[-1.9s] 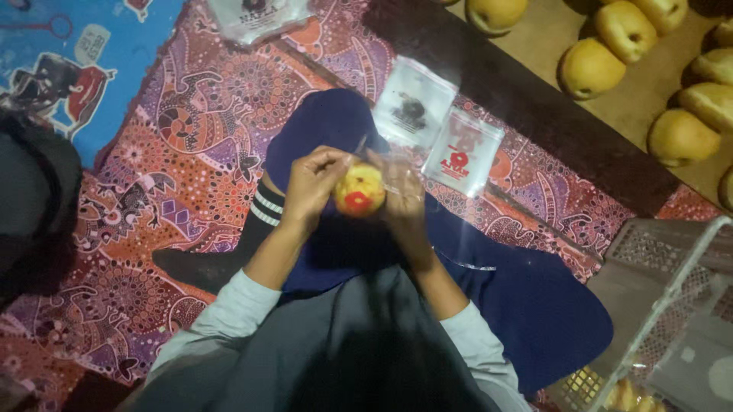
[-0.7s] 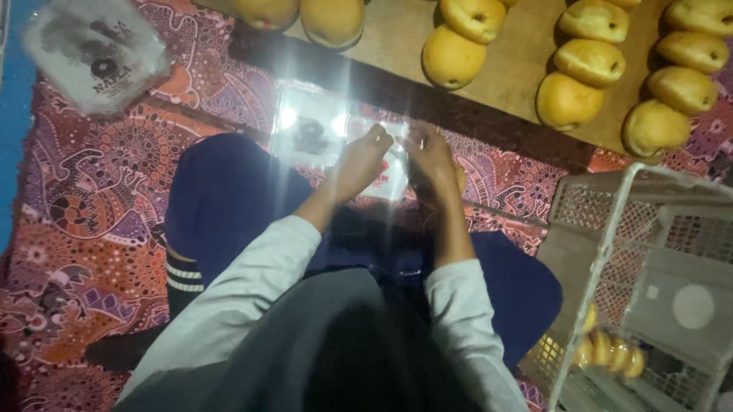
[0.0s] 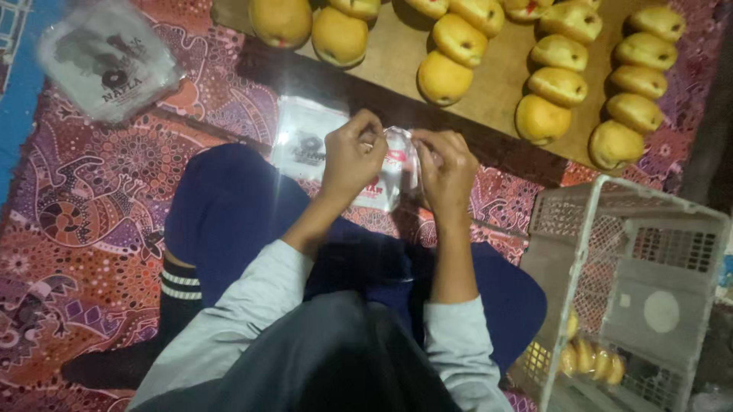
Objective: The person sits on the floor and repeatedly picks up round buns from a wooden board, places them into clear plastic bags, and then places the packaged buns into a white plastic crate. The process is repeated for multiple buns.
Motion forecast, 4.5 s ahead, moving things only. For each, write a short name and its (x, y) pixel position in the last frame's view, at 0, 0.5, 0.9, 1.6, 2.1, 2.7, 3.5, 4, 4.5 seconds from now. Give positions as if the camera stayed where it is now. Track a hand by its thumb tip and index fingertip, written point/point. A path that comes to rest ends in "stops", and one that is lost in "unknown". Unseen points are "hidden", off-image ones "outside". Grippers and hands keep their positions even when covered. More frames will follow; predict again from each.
round golden bun with red filling: (527, 6) (527, 6) outside (376, 121) (377, 136) (160, 309) (197, 253) (221, 230) (253, 226)
clear plastic bag with red logo: (393, 160) (391, 140) (342, 101) (379, 115) (385, 134) (188, 270) (218, 240) (233, 226) (259, 225)
left hand: (378, 129)/(379, 127) (386, 154)/(379, 129) (308, 82)/(318, 77) (318, 93)/(343, 70) (404, 192)/(399, 169) (184, 226)/(204, 218) (196, 258)/(191, 227) (204, 214)/(211, 214) (224, 241)/(225, 249)
right hand: (420, 139)/(420, 128) (396, 171)/(407, 130) (531, 6)/outside (382, 164)/(416, 135) (404, 160)/(423, 123) (233, 245)/(240, 245) (271, 255)/(266, 217) (288, 198)/(277, 196) (322, 222)/(321, 214)

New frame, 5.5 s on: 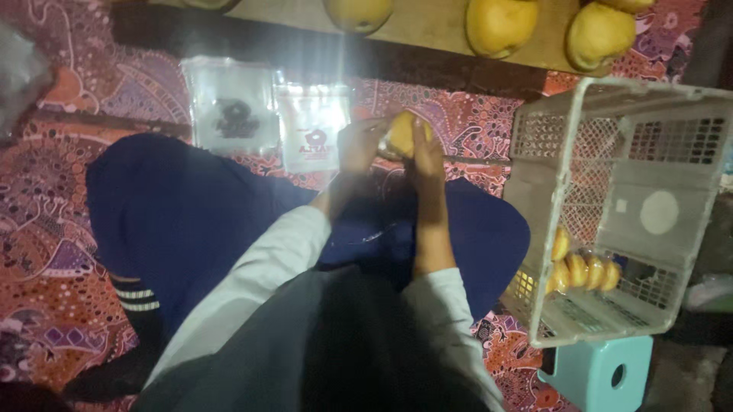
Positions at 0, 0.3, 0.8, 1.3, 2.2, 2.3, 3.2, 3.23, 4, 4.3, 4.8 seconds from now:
round bun in clear bag with red logo: (395, 142) (401, 138) (539, 176) (561, 252) (494, 269) (494, 269) (494, 269) (494, 269) (494, 269) hidden hidden
round golden bun with red filling: (407, 134) (440, 146) (571, 199) (577, 254) (511, 269) (511, 269) (511, 269) (511, 269) (511, 269) hidden hidden
clear plastic bag with red logo: (403, 136) (433, 149) (569, 202) (577, 254) (511, 269) (511, 269) (511, 269) (511, 269) (511, 269) hidden hidden
round golden bun: (359, 11) (359, 11) (359, 11) (359, 11) (359, 11) (359, 11) (359, 11) (359, 11) (184, 48) (282, 84) (165, 67)
clear plastic bag with dark logo: (233, 108) (233, 108) (233, 108) (233, 108) (226, 85) (234, 104) (235, 103) (241, 108) (180, 25) (215, 43) (146, 27)
left hand: (383, 124)/(384, 121) (354, 112)/(367, 112) (504, 217)/(510, 211) (26, 99)/(22, 99) (202, 82)/(206, 77) (170, 85)/(167, 73) (153, 74)/(135, 35) (148, 68)/(130, 40) (108, 56)/(145, 17) (136, 46)/(150, 40) (89, 80)/(109, 25)
right hand: (419, 121)/(407, 115) (438, 135)/(424, 122) (516, 202)/(553, 190) (571, 257)/(599, 248) (222, 75)/(241, 51) (209, 73)/(219, 64) (226, 126)/(208, 99) (238, 115)/(221, 89) (169, 118)/(183, 54) (220, 147)/(240, 98) (117, 138)/(104, 73)

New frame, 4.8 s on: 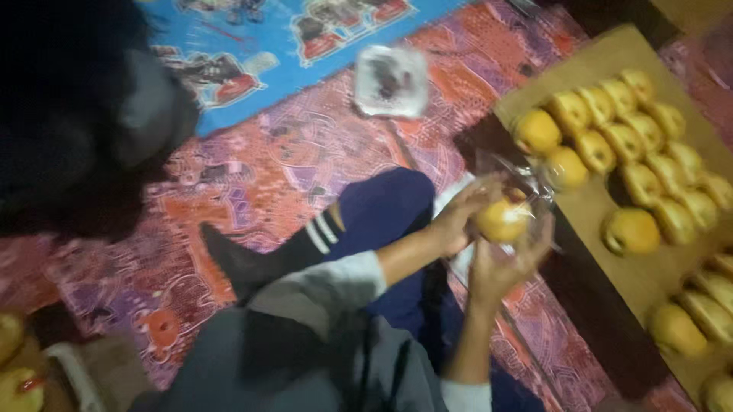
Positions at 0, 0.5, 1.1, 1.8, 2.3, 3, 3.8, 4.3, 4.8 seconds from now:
round golden bun: (502, 217) (467, 203) (404, 263) (388, 255) (390, 259) (398, 259) (444, 229) (433, 238) (402, 222)
clear plastic bag with dark logo: (512, 200) (467, 206) (406, 255) (398, 246) (393, 253) (397, 257) (442, 231) (431, 239) (401, 223)
left hand: (497, 204)/(512, 192) (452, 272)/(465, 238) (401, 227)/(405, 229) (401, 225)/(399, 226) (400, 226)/(405, 223) (387, 230)/(377, 203) (409, 219)/(409, 213) (414, 221)/(418, 224) (376, 232)/(375, 237)
right hand: (481, 230)/(524, 215) (460, 231)/(477, 209) (434, 231)/(432, 225) (446, 225)/(451, 211) (413, 240)/(417, 227) (409, 267)/(404, 249) (486, 243)/(469, 251) (475, 225)/(458, 234) (420, 254)/(423, 248)

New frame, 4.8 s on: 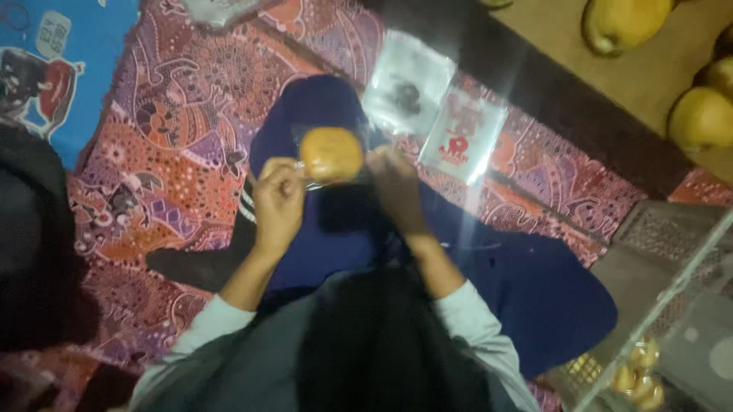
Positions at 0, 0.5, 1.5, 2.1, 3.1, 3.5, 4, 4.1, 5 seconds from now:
round golden bun: (331, 156) (504, 174) (514, 179) stops
clear plastic bag with dark logo: (331, 156) (504, 174) (513, 179) stops
round golden bun: (626, 19) (626, 19) (626, 19) (626, 19) (446, 87) (437, 92) (305, 222) (296, 229) (348, 211)
clear plastic bag with dark logo: (408, 87) (397, 107) (443, 127) (469, 145) (450, 83) (441, 94) (312, 214) (303, 217) (349, 204)
left hand: (306, 182)/(308, 188) (405, 92)/(414, 76) (434, 97)/(433, 80) (445, 116)/(449, 99) (388, 35)/(419, 18) (450, 182)/(438, 149) (296, 197)/(312, 192) (292, 195)/(309, 190) (320, 198)/(316, 175)
right hand: (378, 174)/(379, 163) (526, 155)/(546, 155) (467, 113)/(464, 104) (485, 135)/(497, 114) (439, 138)/(491, 97) (432, 137)/(473, 89) (336, 217)/(343, 208) (326, 223)/(333, 218) (375, 222)/(375, 187)

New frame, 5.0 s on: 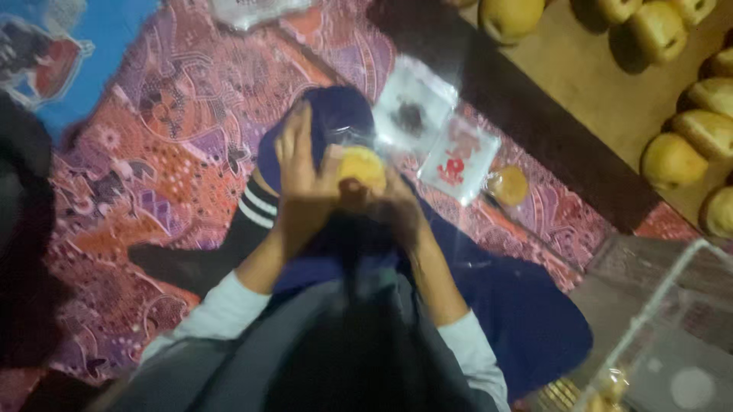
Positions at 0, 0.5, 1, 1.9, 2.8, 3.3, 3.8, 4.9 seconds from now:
round golden bun: (360, 172) (339, 86) (422, 149) (511, 173) stops
clear plastic bag with dark logo: (360, 166) (334, 89) (417, 150) (507, 175) stops
round golden bun: (660, 32) (660, 32) (660, 32) (660, 32) (673, 9) (484, 52) (466, 81) (318, 182)
clear plastic bag with dark logo: (413, 105) (413, 105) (413, 105) (445, 89) (500, 47) (502, 37) (482, 90) (312, 182)
left hand: (336, 152)/(332, 130) (306, 121)/(301, 132) (401, 126)/(400, 116) (437, 93)/(440, 62) outside/(450, 8) (424, 5)/outside (449, 170)/(459, 150) (308, 167)/(317, 157)
right hand: (378, 191)/(379, 157) (413, 118)/(407, 127) (431, 153)/(447, 131) (443, 96)/(441, 92) (650, 12)/(696, 30) (450, 97)/(519, 53) (437, 113)/(487, 68) (392, 148)/(392, 132)

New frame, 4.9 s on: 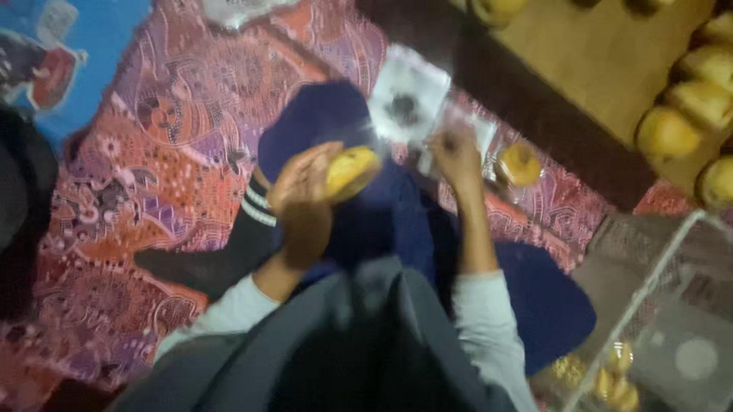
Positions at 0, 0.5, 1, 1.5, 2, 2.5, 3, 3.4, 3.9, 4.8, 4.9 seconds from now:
round golden bun: hidden hidden hidden hidden (530, 186) (537, 186) (567, 194) hidden hidden hidden hidden
clear plastic bag with dark logo: hidden hidden hidden hidden (530, 186) (537, 186) (567, 196) hidden hidden hidden hidden
round golden bun: (519, 165) (519, 165) (519, 165) (519, 165) (535, 180) (541, 176) (546, 185) (628, 254) (647, 319) hidden hidden
clear plastic bag with dark logo: (515, 167) (515, 167) (515, 167) (515, 167) (533, 180) (539, 176) (542, 187) (623, 252) (645, 319) hidden hidden
round golden bun: (350, 172) (354, 172) (391, 122) (434, 160) (574, 184) (602, 191) (633, 223) (717, 303) (683, 326) outside outside
clear plastic bag with dark logo: (350, 168) (355, 163) (393, 125) (440, 162) (576, 186) (605, 193) (638, 227) (719, 306) (684, 326) outside outside
clear plastic bag with dark logo: (409, 96) (409, 96) (409, 96) (409, 96) (409, 96) (409, 96) (409, 96) (409, 96) (403, 99) (480, 127) (501, 134)
left hand: (336, 160)/(344, 151) (303, 132)/(330, 131) (328, 151)/(326, 165) (374, 158)/(371, 170) (555, 155)/(530, 151) (557, 157)/(549, 165) (550, 163)/(558, 166) (656, 250)/(649, 251) (452, 103)/(451, 92) (493, 96)/(503, 41) (505, 89)/(517, 45)
right hand: (413, 139)/(412, 124) (398, 167)/(381, 150) (419, 146)/(418, 163) (457, 182)/(467, 163) (578, 176)/(574, 182) (593, 186)/(573, 180) (620, 212)/(600, 205) (646, 291)/(638, 269) (651, 317)/(658, 322) (522, 126)/(528, 113) (544, 121)/(552, 106)

